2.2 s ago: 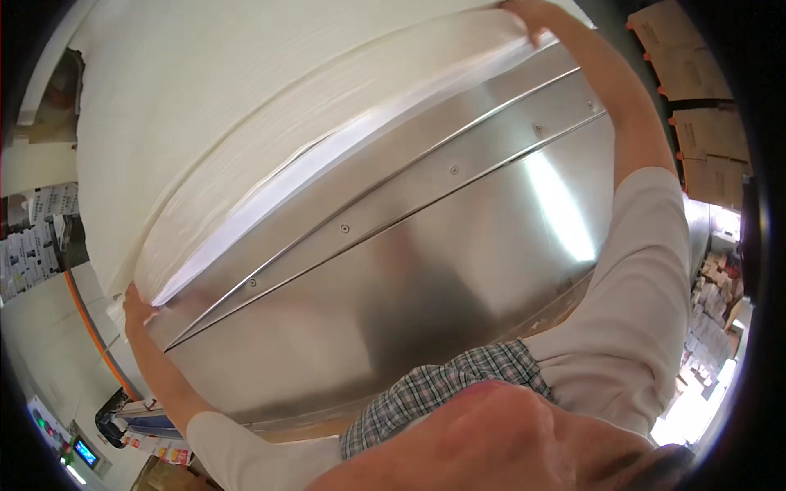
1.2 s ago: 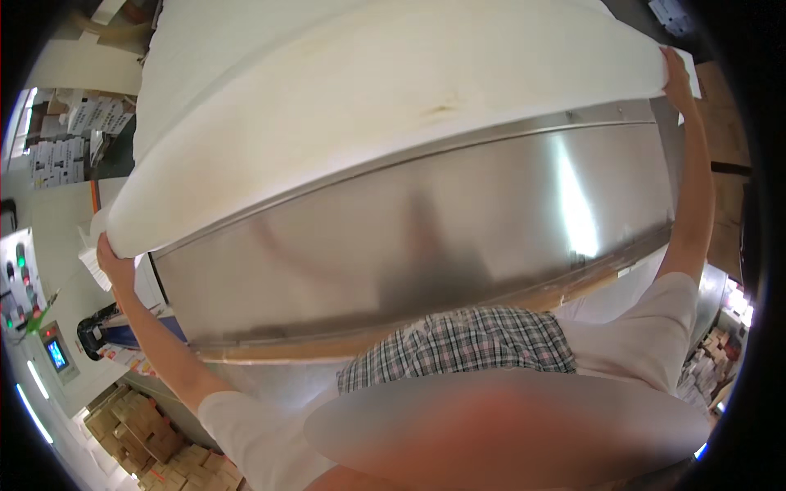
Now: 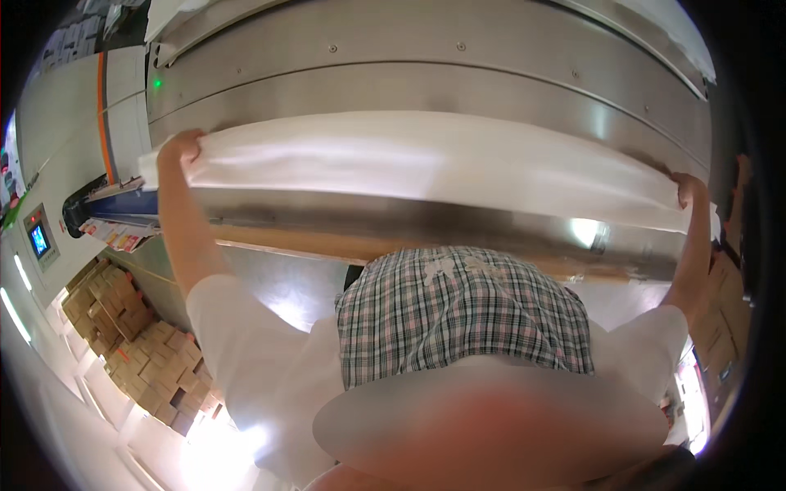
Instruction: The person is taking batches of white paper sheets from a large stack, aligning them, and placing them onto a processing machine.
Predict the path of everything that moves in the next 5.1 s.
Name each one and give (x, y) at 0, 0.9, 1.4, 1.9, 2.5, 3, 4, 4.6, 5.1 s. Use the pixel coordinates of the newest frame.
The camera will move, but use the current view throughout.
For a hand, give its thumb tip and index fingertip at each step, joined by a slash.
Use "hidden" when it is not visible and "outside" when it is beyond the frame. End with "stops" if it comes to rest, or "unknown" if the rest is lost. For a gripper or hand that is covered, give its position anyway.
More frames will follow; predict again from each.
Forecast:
long batch of white paper sheets: (436, 156) (394, 173) (267, 198) (274, 160) (281, 160) (383, 142) (495, 212) (282, 283) (224, 212)
left hand: (188, 162)/(200, 143) (332, 195)/(328, 175) (277, 183)/(262, 161) (184, 150)/(174, 139) (194, 112)/(196, 111) (157, 173)/(156, 175) (261, 148)/(253, 142) (267, 171)/(241, 155) (282, 193)/(262, 175)
right hand: (687, 207)/(676, 179) (461, 146)/(445, 121) (310, 141)/(292, 138) (302, 152)/(284, 148) (296, 151)/(277, 143) (529, 142)/(532, 128) (672, 127)/(674, 120) (620, 164)/(613, 150) (406, 155)/(421, 141)

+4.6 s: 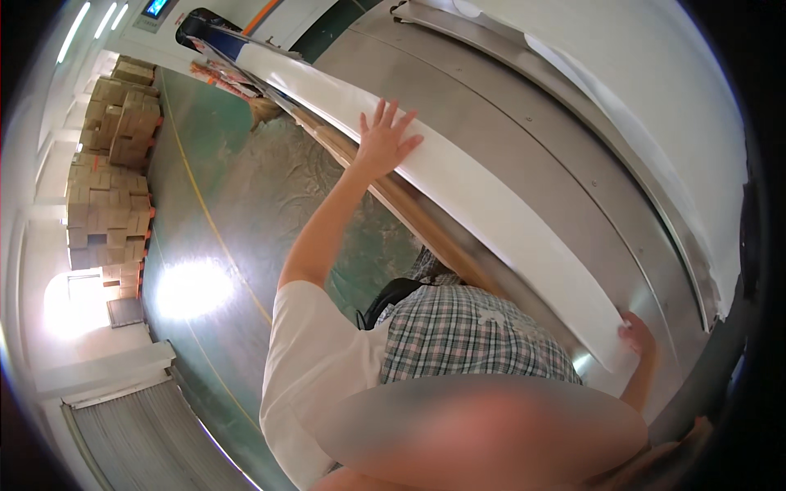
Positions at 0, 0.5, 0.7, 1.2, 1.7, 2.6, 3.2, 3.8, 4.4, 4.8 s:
long batch of white paper sheets: (436, 172) (367, 124) (353, 110) (300, 85) outside stops
left hand: (412, 135)/(406, 110) (403, 158)/(404, 134) (405, 156)/(407, 137) (392, 160)/(395, 141) (375, 62)/(378, 64) (397, 5)/(403, 7) outside outside outside outside
right hand: (615, 322)/(614, 313) (500, 207)/(506, 211) (467, 176)/(476, 189) (405, 143)/(413, 149) (512, 144)/(515, 141) (533, 52)/(536, 49) (506, 97)/(509, 100) stops

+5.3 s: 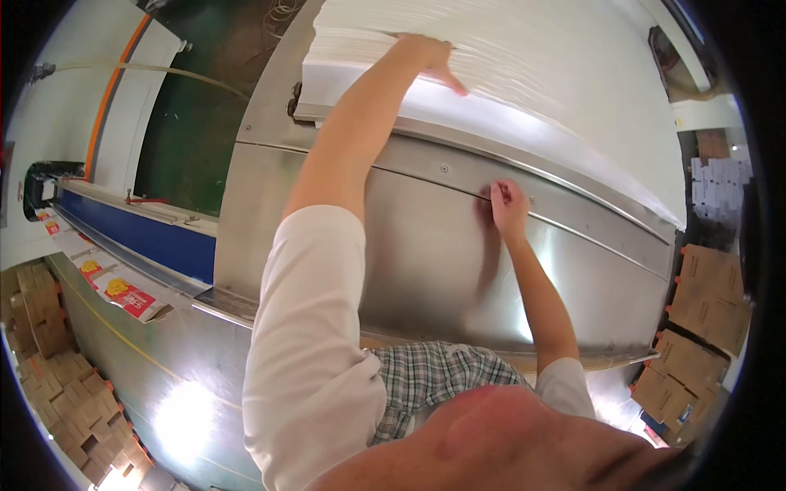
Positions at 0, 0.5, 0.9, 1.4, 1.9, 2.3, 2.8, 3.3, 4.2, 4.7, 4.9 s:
long batch of white paper sheets: (497, 96) (527, 120) (581, 140) (596, 158) (615, 160) (645, 221) (557, 335) (545, 317) (563, 286) (528, 288) (502, 283)
left hand: (462, 89)/(444, 50) (421, 110)/(423, 59) (379, 104)/(383, 52) (325, 99)/(338, 55) (323, 67)/(330, 27) (299, 92)/(301, 34) (303, 294)/(300, 267) (271, 283)/(281, 238) (563, 341)/(576, 335) (429, 320)/(430, 305) (353, 287)/(363, 269)
right hand: (500, 183)/(501, 183) (490, 78)/(497, 69) (624, 167)/(629, 147) (664, 218)/(664, 192) (677, 211)/(689, 201) (693, 262)/(702, 252) (646, 330)/(654, 317) (646, 326)/(646, 308) (613, 295)/(617, 281) (525, 301)/(524, 285) (453, 298)/(445, 279)

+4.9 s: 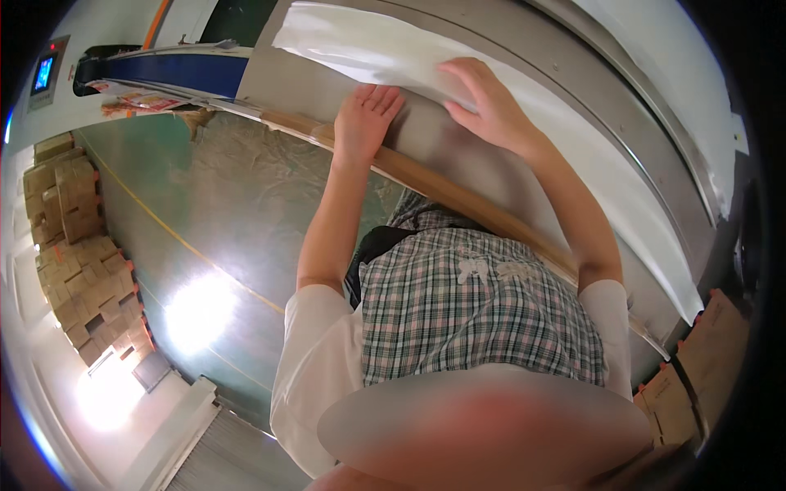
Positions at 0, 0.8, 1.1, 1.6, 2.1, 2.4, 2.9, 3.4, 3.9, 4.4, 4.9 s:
long batch of white paper sheets: (510, 96) (446, 67) (477, 80) (486, 88) (530, 145) (537, 145) (588, 176) (605, 183) (576, 172) (484, 150) (408, 117)
left hand: (359, 88)/(375, 81) (288, 46)/(302, 33) (287, 13)/(302, 12) (318, 5)/outside (302, 37)/(299, 40) (258, 38)/(253, 45) (373, 46)/(354, 41) (431, 74)/(407, 57) (396, 75)/(378, 60) (418, 126)/(407, 97) (427, 126)/(408, 104)
right hand: (454, 102)/(443, 69) (367, 17)/(366, 11) (365, 44)/(358, 37) (375, 62)/(356, 49) (502, 136)/(502, 112) (620, 196)/(628, 183) (670, 257)/(674, 252) (694, 249)/(695, 248) (683, 231)/(682, 230) (638, 248)/(636, 224) (586, 219)/(578, 193)

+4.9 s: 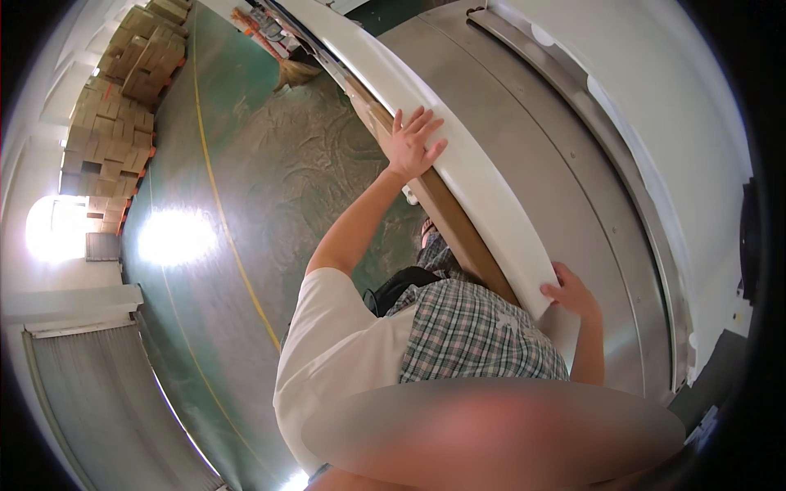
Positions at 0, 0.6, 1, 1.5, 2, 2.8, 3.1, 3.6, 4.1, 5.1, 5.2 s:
long batch of white paper sheets: (436, 135) (383, 76) outside outside outside outside outside outside hidden hidden hidden
long batch of white paper sheets: hidden hidden hidden hidden hidden (588, 72) (594, 80) (593, 90) (607, 122) (651, 203) (657, 215)
left hand: (444, 143)/(440, 122) (446, 146)/(447, 128) (432, 181)/(436, 170) (444, 69)/(447, 66) outside/(494, 1) outside/(504, 2) (535, 20)/(529, 20) (541, 70)/(560, 49) (520, 55)/(538, 36) (476, 28)/(500, 14) (483, 24)/(503, 9)
right hand: (543, 288)/(546, 269) (484, 174)/(488, 168) (553, 171)/(551, 175) (554, 180)/(558, 183) (553, 186)/(555, 189) (552, 186)/(553, 189) (550, 186)/(552, 189) (568, 130)/(572, 132) (633, 128)/(641, 141) (682, 352)/(702, 334) (682, 358)/(700, 350)

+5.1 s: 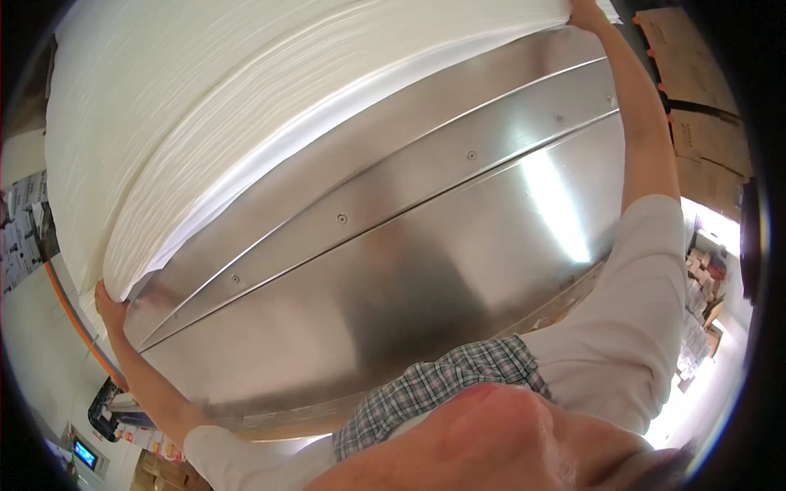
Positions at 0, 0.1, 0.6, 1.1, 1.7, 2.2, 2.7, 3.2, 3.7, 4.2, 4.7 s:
long batch of white paper sheets: (301, 92) (324, 79) (307, 227) (413, 360) (399, 338) (376, 294) (353, 336) (300, 362) (261, 381) (251, 378) (255, 383)
left hand: (125, 299)/(103, 274) (120, 296)/(96, 276) (103, 359)/(75, 355) (214, 409)/(193, 405) (204, 405)/(192, 377) (203, 371)/(196, 359) (339, 365)/(320, 354) (244, 390)/(228, 384) (252, 394)/(232, 388) (188, 381)/(172, 376) (161, 384)/(151, 378)
right hand: (570, 29)/outside (572, 20)/outside (658, 61)/(662, 38) (636, 201)/(645, 182) (639, 192)/(618, 160) (625, 130)/(616, 119) (373, 305)/(350, 278) (268, 378)/(259, 352) (207, 391)/(204, 381) (211, 394)/(208, 395) (212, 388)/(206, 390)

